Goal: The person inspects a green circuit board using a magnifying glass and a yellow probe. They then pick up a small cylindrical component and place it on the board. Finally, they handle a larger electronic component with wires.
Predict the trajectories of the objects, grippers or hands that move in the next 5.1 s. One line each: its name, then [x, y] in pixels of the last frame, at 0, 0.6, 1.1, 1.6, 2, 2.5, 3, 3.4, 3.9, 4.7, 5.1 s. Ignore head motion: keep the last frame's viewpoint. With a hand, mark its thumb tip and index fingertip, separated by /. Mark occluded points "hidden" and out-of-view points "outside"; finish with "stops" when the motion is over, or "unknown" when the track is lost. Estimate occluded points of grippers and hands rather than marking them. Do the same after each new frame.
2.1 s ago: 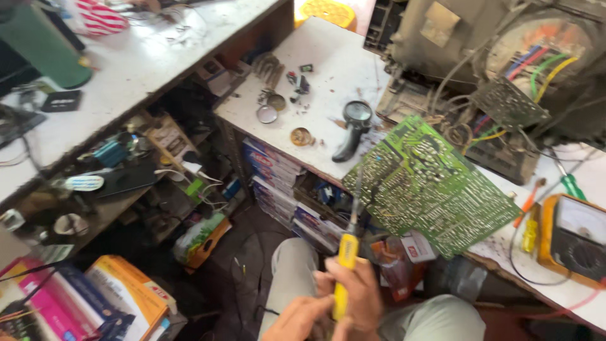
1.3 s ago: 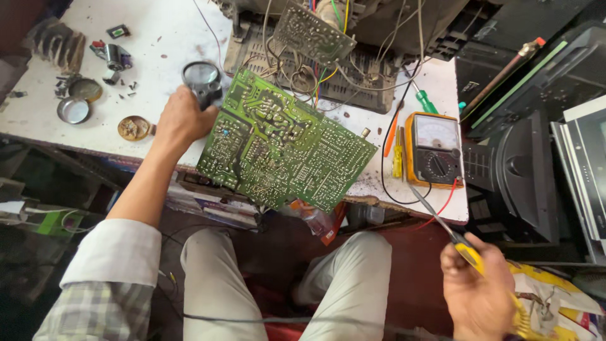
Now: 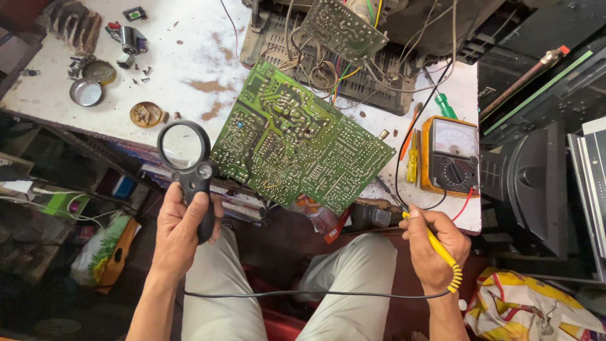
black magnifying glass: [191, 171] [211, 187] [253, 192] [267, 200] [273, 202] [268, 204] stops
yellow-handled soldering iron: [417, 224] [434, 248] [415, 241] [407, 226] [362, 216] [323, 230] [319, 231] [318, 230] [322, 226] stops
left hand: [202, 194]/[206, 188] [219, 207]/[229, 200] [268, 211]/[265, 210] [276, 218]/[274, 207] [280, 221]/[278, 212] [277, 223]/[276, 214] [277, 224]/[274, 215] stops
right hand: [415, 211]/[411, 211] [450, 243]/[446, 264] [425, 236]/[419, 248] [423, 220]/[410, 223] [363, 221]/[363, 209] [320, 228]/[320, 217] [313, 228]/[312, 217] [314, 227]/[313, 216] [318, 223]/[319, 212] stops

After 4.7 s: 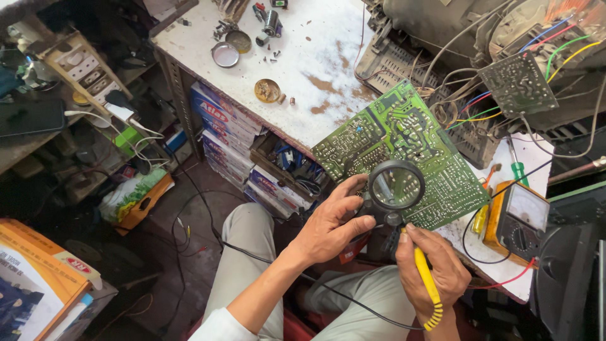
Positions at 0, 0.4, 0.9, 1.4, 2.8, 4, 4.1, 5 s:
yellow-handled soldering iron: [411, 240] [411, 238] [411, 238] [411, 239] [416, 235] [423, 239] [421, 237] [466, 310]
left hand: [373, 224]/[359, 217] [373, 224]/[361, 218] [373, 223]/[362, 217] [373, 223]/[361, 216] [373, 226]/[364, 218] [374, 223]/[362, 219] [374, 225]/[362, 219] [371, 222]/[377, 205]
right hand: [406, 235]/[412, 225] [405, 233]/[413, 224] [406, 234]/[412, 225] [407, 233]/[413, 224] [413, 233]/[418, 225] [423, 237]/[425, 229] [421, 235]/[422, 227] [481, 306]/[468, 303]

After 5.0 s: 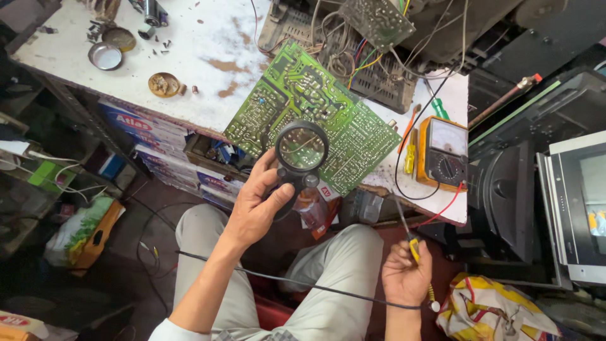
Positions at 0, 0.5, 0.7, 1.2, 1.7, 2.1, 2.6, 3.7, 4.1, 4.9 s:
black magnifying glass: [296, 168] [298, 166] [296, 165] [292, 163] [292, 162] [293, 163] [295, 163] [310, 168] stops
yellow-handled soldering iron: [415, 247] [420, 249] [453, 267] [429, 226] [411, 195] [410, 193] [409, 192] [355, 192] [350, 188] [340, 195]
left hand: [292, 189]/[297, 172] [293, 187]/[299, 170] [295, 186]/[298, 169] [289, 187]/[293, 169] [288, 184]/[293, 167] [288, 184]/[293, 168] [289, 184]/[295, 169] [296, 192]/[288, 191] stops
right hand: [426, 240]/[415, 241] [433, 246]/[423, 249] [468, 267]/[459, 282] [436, 222]/[432, 223] [411, 187]/[410, 189] [410, 185]/[409, 188] [409, 185]/[411, 188] [354, 193]/[354, 185] [348, 190]/[349, 181] [336, 195]/[341, 183]

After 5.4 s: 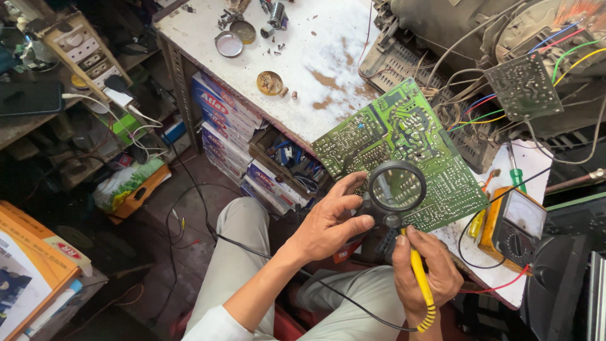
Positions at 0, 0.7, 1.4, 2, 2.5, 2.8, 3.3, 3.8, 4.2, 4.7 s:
black magnifying glass: [391, 205] [391, 205] [391, 204] [377, 196] stops
yellow-handled soldering iron: [408, 239] [408, 239] [412, 239] [533, 302] [479, 261] [478, 256] [478, 257] [472, 261] [470, 261] [469, 275]
left hand: [371, 223]/[360, 217] [372, 223]/[359, 217] [371, 223]/[357, 218] [367, 217]/[376, 201] stops
right hand: [404, 238]/[414, 228] [404, 237]/[413, 228] [408, 238]/[416, 231] [552, 299]/[539, 305] [484, 254]/[478, 257] [482, 249]/[476, 253] [482, 248]/[477, 253] [478, 256]/[472, 261] [476, 256]/[470, 260] [477, 270]/[469, 273]

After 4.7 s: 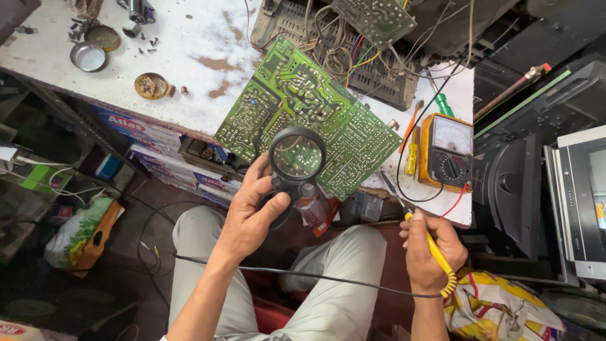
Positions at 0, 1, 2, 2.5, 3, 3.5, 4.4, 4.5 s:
black magnifying glass: [292, 175] [302, 177] stops
yellow-handled soldering iron: [413, 221] [427, 238] [341, 205] [343, 204] [362, 195] [362, 195] [364, 183] [364, 183]
left hand: [288, 199]/[293, 180] [290, 203]/[287, 193] [287, 206]/[281, 205] stops
right hand: [418, 214]/[413, 218] [443, 240]/[435, 232] [338, 209]/[342, 195] [339, 208]/[344, 195] [366, 193]/[364, 188] [371, 189]/[366, 188] [374, 176]/[368, 177] [374, 175]/[369, 177]

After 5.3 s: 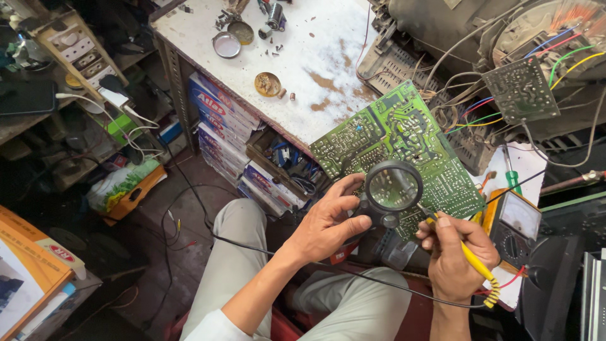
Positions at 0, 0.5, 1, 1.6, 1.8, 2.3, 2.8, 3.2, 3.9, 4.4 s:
yellow-handled soldering iron: [437, 223] [437, 224] [434, 224] [435, 225] [433, 223] [431, 222] [432, 223] [443, 233] [446, 259] [450, 283]
left hand: [369, 223]/[355, 219] [368, 223]/[355, 218] [369, 223]/[357, 219] [369, 223]/[355, 219] [369, 224]/[353, 220] [369, 224]/[355, 218] [368, 223]/[358, 219] [369, 223]/[360, 216] [371, 221]/[378, 205] [374, 217]/[375, 203]
right hand: [445, 221]/[443, 219] [448, 222]/[444, 220] [447, 221]/[442, 219] [445, 221]/[442, 220] [444, 220]/[442, 219] [443, 218]/[438, 220] [443, 220]/[440, 221] [454, 232]/[450, 230] [461, 262]/[452, 262] [465, 286]/[448, 282]

